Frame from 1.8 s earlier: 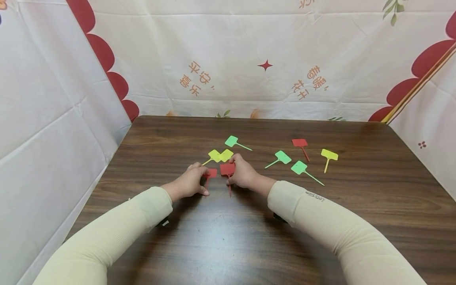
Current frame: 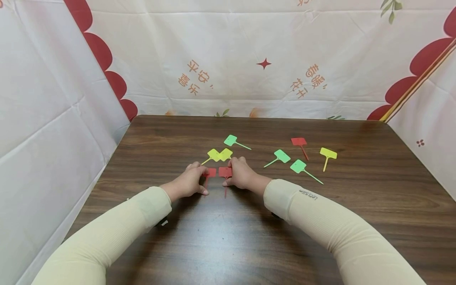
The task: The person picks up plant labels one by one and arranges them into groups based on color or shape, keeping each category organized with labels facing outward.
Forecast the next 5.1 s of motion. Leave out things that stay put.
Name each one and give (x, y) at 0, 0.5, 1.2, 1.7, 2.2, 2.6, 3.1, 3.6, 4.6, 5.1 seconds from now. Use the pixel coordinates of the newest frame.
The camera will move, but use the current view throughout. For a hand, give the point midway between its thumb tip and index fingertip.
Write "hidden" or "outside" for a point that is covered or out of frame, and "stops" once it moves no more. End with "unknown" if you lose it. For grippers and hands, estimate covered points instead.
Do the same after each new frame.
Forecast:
left hand: (216, 183) (217, 183) (217, 183) (217, 184) (217, 183) (217, 183) (223, 183) (227, 186) (233, 185) (232, 188)
right hand: (233, 177) (232, 177) (231, 177) (230, 178) (230, 178) (231, 177) (233, 172) (238, 165) (268, 146) (295, 135)

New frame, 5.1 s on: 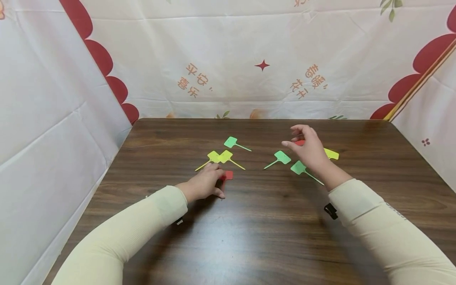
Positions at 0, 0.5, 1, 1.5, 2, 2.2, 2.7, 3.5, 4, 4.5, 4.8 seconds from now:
right hand: (295, 136) (313, 135) (317, 139) (315, 142) stops

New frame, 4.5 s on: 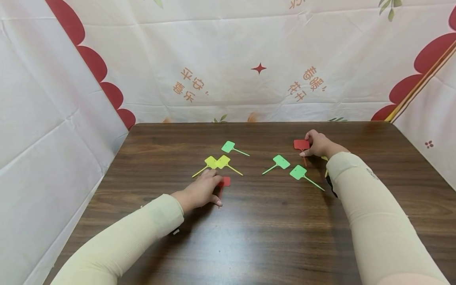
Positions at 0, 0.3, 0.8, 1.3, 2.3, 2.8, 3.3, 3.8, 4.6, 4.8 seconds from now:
red plant label: (302, 146) (303, 145) (305, 145) (307, 144) (314, 136) (315, 129) (308, 125) (297, 128) (272, 143) (266, 147)
right hand: (311, 147) (312, 147) (314, 147) (316, 146) (324, 137) (324, 130) (316, 126) (306, 129) (282, 144) (275, 149)

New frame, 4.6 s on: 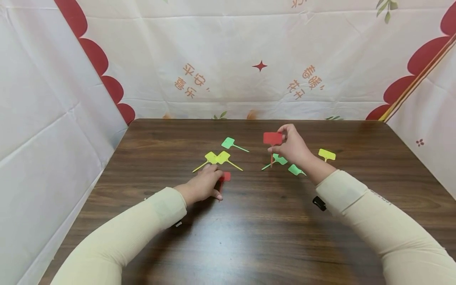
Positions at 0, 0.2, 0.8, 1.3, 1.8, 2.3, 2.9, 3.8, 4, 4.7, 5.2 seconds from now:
red plant label: (273, 139) (266, 143) (254, 158) (249, 164) (246, 170) (244, 172) (242, 174) (240, 176) stops
right hand: (282, 141) (276, 145) (263, 159) (258, 167) (254, 172) (252, 174) (249, 176) (248, 179) stops

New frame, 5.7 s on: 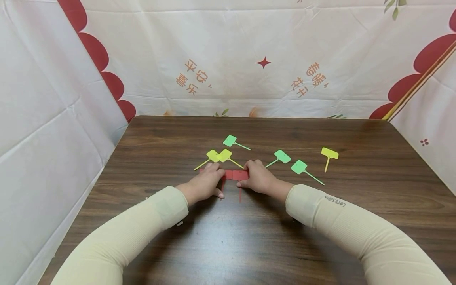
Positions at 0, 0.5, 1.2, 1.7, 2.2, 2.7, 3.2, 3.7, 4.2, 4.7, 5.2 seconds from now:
left hand: (232, 188) (232, 188) (232, 188) (232, 189) (232, 191) (232, 190) (233, 190) (237, 186) (244, 187) (249, 188) (250, 187)
right hand: (249, 179) (249, 177) (249, 177) (248, 177) (253, 170) (257, 162) (260, 155) (262, 148) (260, 145) (254, 142) (247, 145)

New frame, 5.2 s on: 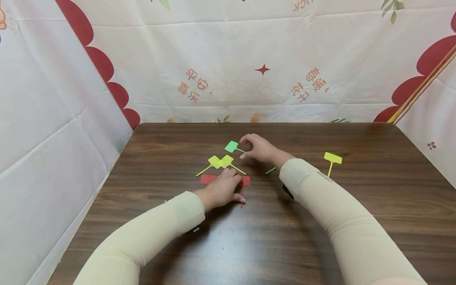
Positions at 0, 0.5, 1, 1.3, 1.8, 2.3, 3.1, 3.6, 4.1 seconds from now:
right hand: (248, 150) (241, 152) (238, 156) (236, 158) (235, 158) (235, 160) (236, 159) (239, 158) (241, 155)

